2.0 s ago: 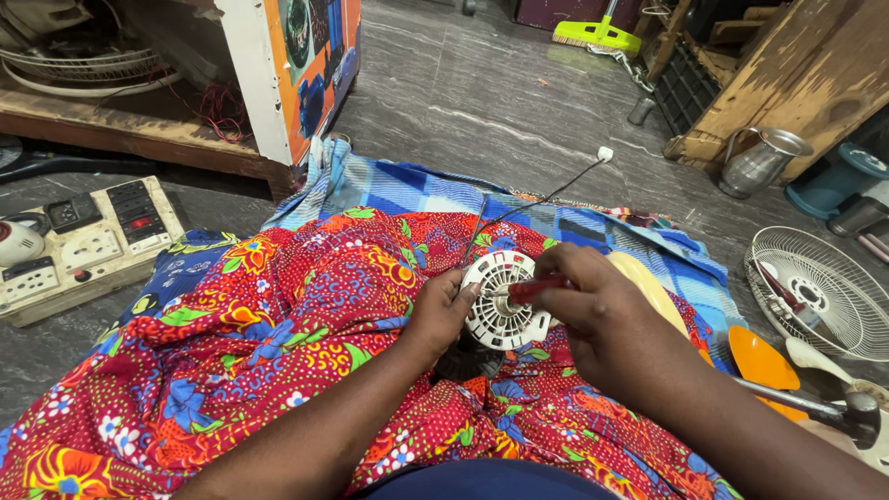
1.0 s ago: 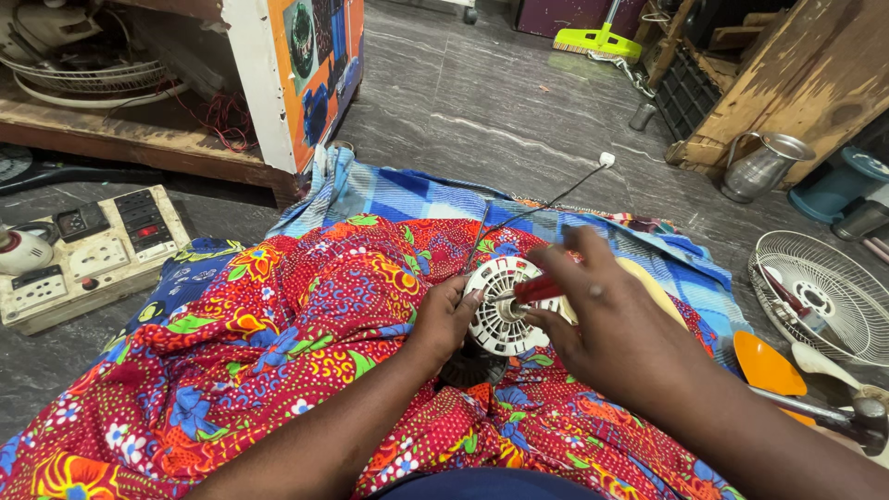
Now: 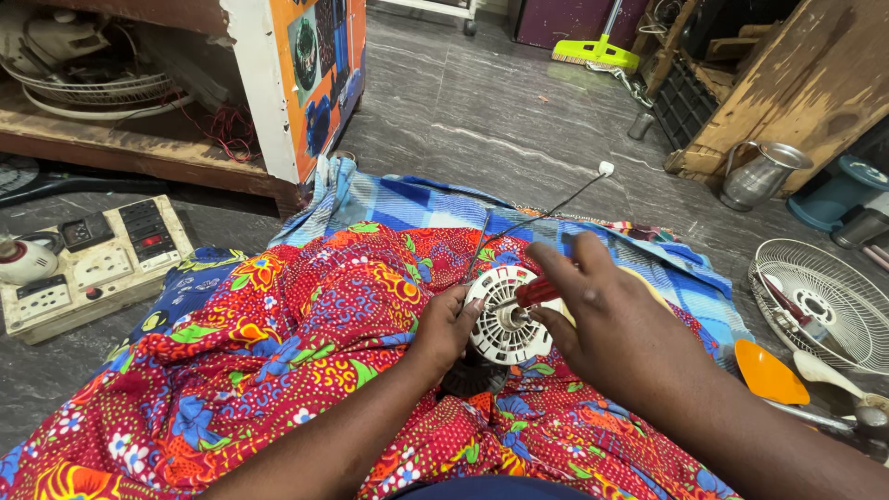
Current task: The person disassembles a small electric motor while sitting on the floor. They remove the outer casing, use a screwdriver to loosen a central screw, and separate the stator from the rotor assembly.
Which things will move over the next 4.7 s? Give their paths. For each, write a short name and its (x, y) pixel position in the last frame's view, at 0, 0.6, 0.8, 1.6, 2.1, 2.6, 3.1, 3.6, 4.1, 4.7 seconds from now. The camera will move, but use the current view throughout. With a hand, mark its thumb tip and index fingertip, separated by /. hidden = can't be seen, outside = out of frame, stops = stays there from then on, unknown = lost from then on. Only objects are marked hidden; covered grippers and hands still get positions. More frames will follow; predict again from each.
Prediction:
red-handled screwdriver: (535, 292) (526, 302) (528, 299) (535, 297) (559, 303) (579, 347) (586, 343) (580, 352) (579, 377) (579, 370)
cream fan body with motor: (653, 292) (649, 300) hidden hidden hidden (622, 302) (626, 302) (629, 305) (635, 316) (636, 312)
right hand: (553, 314)/(538, 273) (547, 317)/(520, 287) (545, 309)/(528, 299) (556, 313)/(533, 298) (607, 319)/(591, 301) (595, 356)/(603, 339) (599, 351)/(616, 338) (584, 367)/(603, 347) (585, 386)/(602, 377) (589, 377)/(603, 371)

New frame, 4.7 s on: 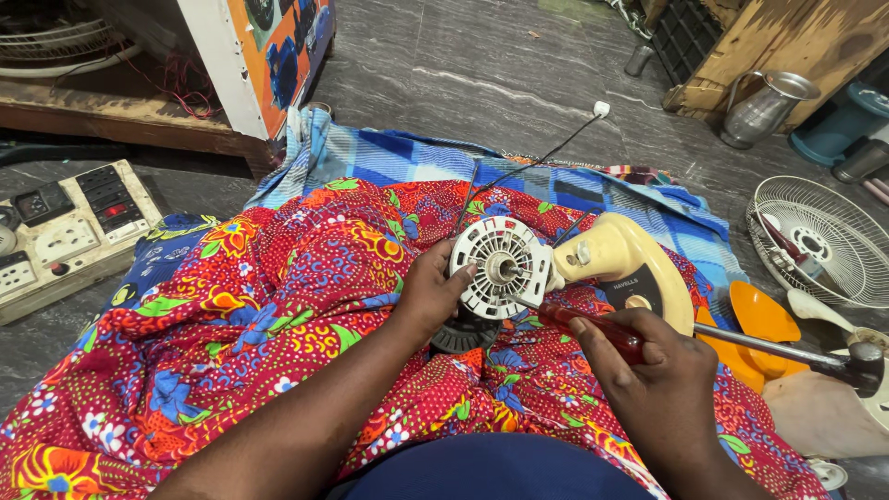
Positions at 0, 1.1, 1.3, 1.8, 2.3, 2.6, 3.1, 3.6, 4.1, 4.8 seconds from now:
red-handled screwdriver: (574, 322) (547, 314) (542, 309) (552, 292) (538, 297) (540, 298) (548, 285) (543, 299) (541, 293) (527, 290)
right hand: (584, 329)/(598, 322) (567, 350)/(541, 313) (559, 338)/(543, 311) (554, 322)/(550, 276) (571, 327)/(539, 284) (584, 331)/(550, 293) (585, 315)/(551, 286) (593, 324)/(536, 302) (572, 305)/(547, 295) (552, 305)/(524, 271)

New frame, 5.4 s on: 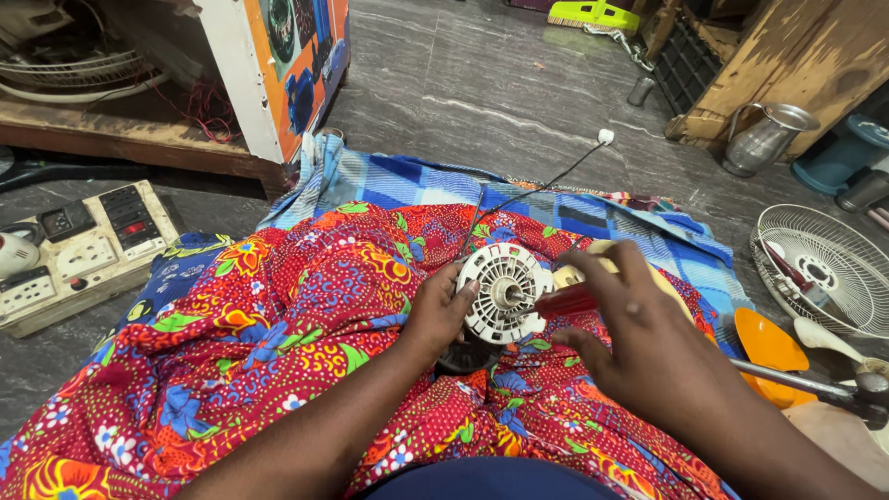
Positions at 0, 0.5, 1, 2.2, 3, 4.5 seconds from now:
red-handled screwdriver: (558, 301) (555, 319) (573, 332) (568, 323) (620, 305) (593, 302)
cream fan body with motor: (653, 285) (630, 274) (627, 280) (627, 276) (623, 277) (618, 271)
right hand: (576, 321)/(560, 285) (598, 338)/(542, 312) (588, 345)/(592, 318) (592, 342)/(597, 293) (666, 323)/(659, 299) (624, 305)/(621, 300)

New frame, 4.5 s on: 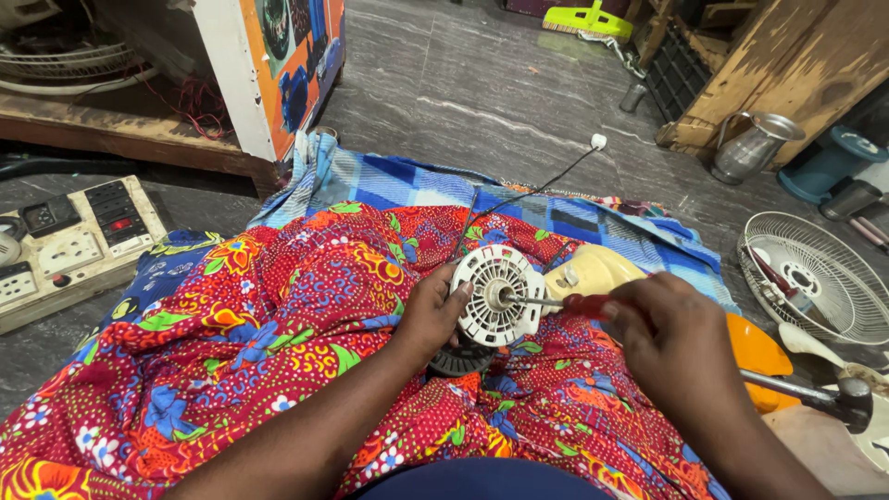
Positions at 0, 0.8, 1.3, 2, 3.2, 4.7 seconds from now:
red-handled screwdriver: (583, 306) (592, 297) (577, 300) (620, 303) (592, 311) (583, 310)
left hand: (470, 287)/(473, 267) (469, 288)/(472, 267) (468, 287)/(474, 272) (474, 290)/(476, 292) (469, 296)/(461, 297) (475, 314)/(469, 307)
right hand: (615, 309)/(612, 304) (603, 305)/(625, 275) (599, 319)/(607, 290) (660, 302)/(657, 295) (625, 315)/(627, 306) (613, 328)/(611, 301)

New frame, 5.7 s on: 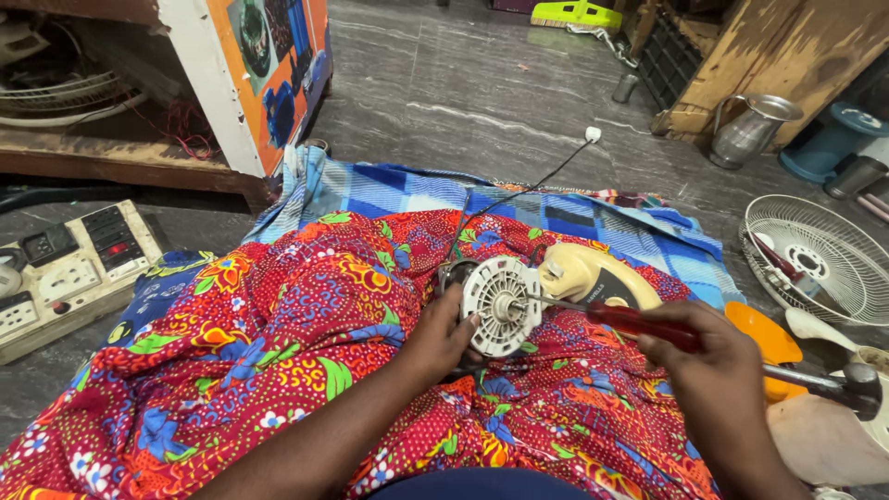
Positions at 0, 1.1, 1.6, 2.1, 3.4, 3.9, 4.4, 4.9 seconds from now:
red-handled screwdriver: (614, 317) (572, 392) (592, 382) (523, 273) (517, 293) (538, 290) (540, 299) (512, 294)
white round slotted motor cover: (501, 306) (498, 309) (458, 306) (439, 295) (470, 292) stops
cream fan body with motor: (603, 281) (605, 288) (617, 301) (544, 307) (695, 339) (559, 311) (721, 352) (680, 323)
left hand: (479, 318)/(476, 304) (477, 318)/(471, 310) (422, 302)/(430, 296) (392, 279)/(396, 298) (421, 278)/(424, 292) (434, 279)/(437, 292) stops
right hand: (644, 342)/(642, 318) (583, 416)/(593, 403) (598, 390)/(604, 378) (528, 279)/(538, 264) (516, 303)/(544, 294) (550, 300)/(571, 290) (549, 303)/(570, 294) (519, 313)/(516, 297)

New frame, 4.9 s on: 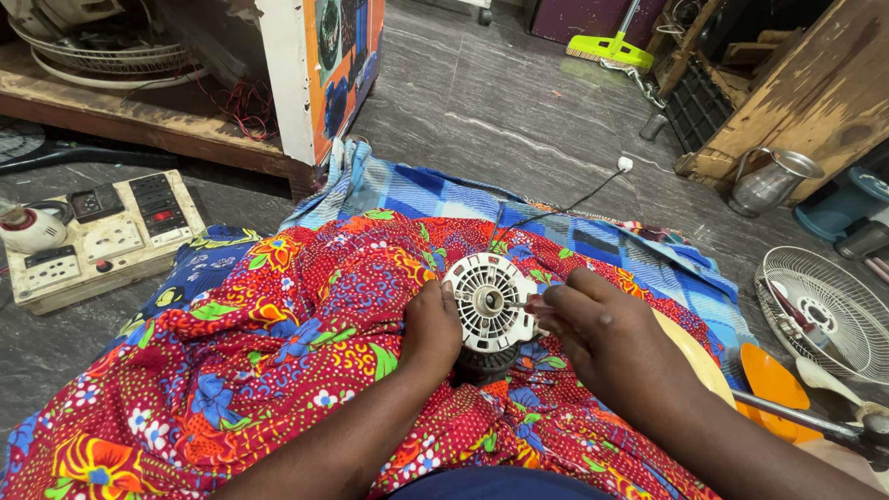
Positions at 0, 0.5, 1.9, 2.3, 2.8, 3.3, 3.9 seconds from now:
red-handled screwdriver: (540, 307) (530, 310) (565, 294) (652, 298) (596, 452) (570, 455) (563, 464)
white round slotted motor cover: (489, 301) (485, 301) (490, 302) (477, 292) (517, 335) (541, 275) (467, 213)
cream fan body with motor: (688, 356) (671, 348) (624, 372) (625, 345) (621, 353) stops
left hand: (448, 284)/(446, 299) (446, 284)/(444, 299) (443, 284)/(452, 288) (427, 280)/(433, 288) (479, 307)/(473, 322) (509, 256)/(506, 274) (444, 209)/(444, 215)
right hand: (545, 326)/(543, 311) (564, 340)/(516, 313) (603, 311)/(565, 294) (697, 317)/(700, 288) (627, 457)/(628, 450) (601, 474)/(605, 465) (596, 475)/(604, 470)

